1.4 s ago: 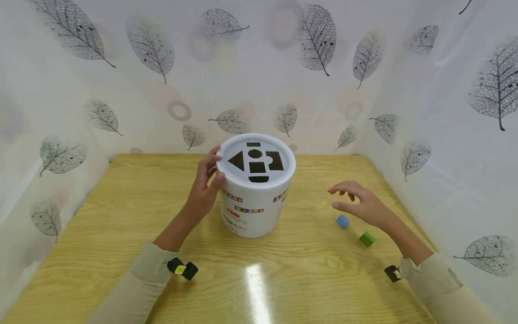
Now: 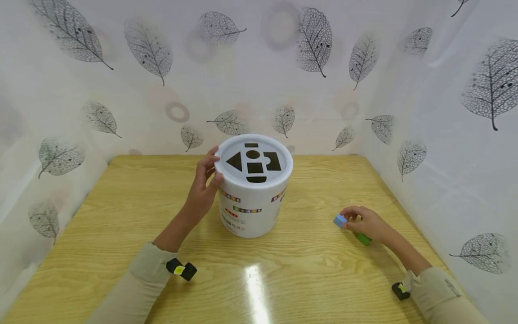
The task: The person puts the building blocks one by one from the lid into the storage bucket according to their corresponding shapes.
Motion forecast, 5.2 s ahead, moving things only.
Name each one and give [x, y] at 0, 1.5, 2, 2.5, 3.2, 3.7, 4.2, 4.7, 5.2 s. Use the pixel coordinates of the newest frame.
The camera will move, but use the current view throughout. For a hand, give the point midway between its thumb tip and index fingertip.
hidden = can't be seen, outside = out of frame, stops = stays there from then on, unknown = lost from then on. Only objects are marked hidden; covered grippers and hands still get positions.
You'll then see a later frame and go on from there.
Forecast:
blue block: [340, 221] [312, 163] [283, 144] [258, 138] [252, 141] hidden hidden hidden hidden
right hand: [341, 219] [316, 162] [286, 141] [261, 137] [255, 140] [264, 140] [299, 160] [332, 192] [354, 220]

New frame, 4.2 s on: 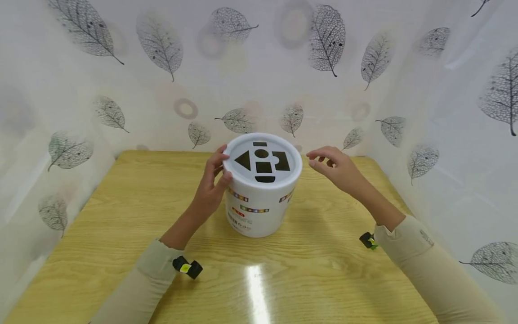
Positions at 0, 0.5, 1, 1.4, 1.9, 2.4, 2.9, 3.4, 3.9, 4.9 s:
green block: [373, 243] [373, 243] [373, 243] [372, 239] [372, 241] [366, 228] [347, 190] [308, 148] [269, 138] [263, 140]
right hand: [308, 160] [341, 194] [363, 223] [372, 236] [374, 241] [368, 228] [348, 191] [309, 150] [271, 137] [265, 140]

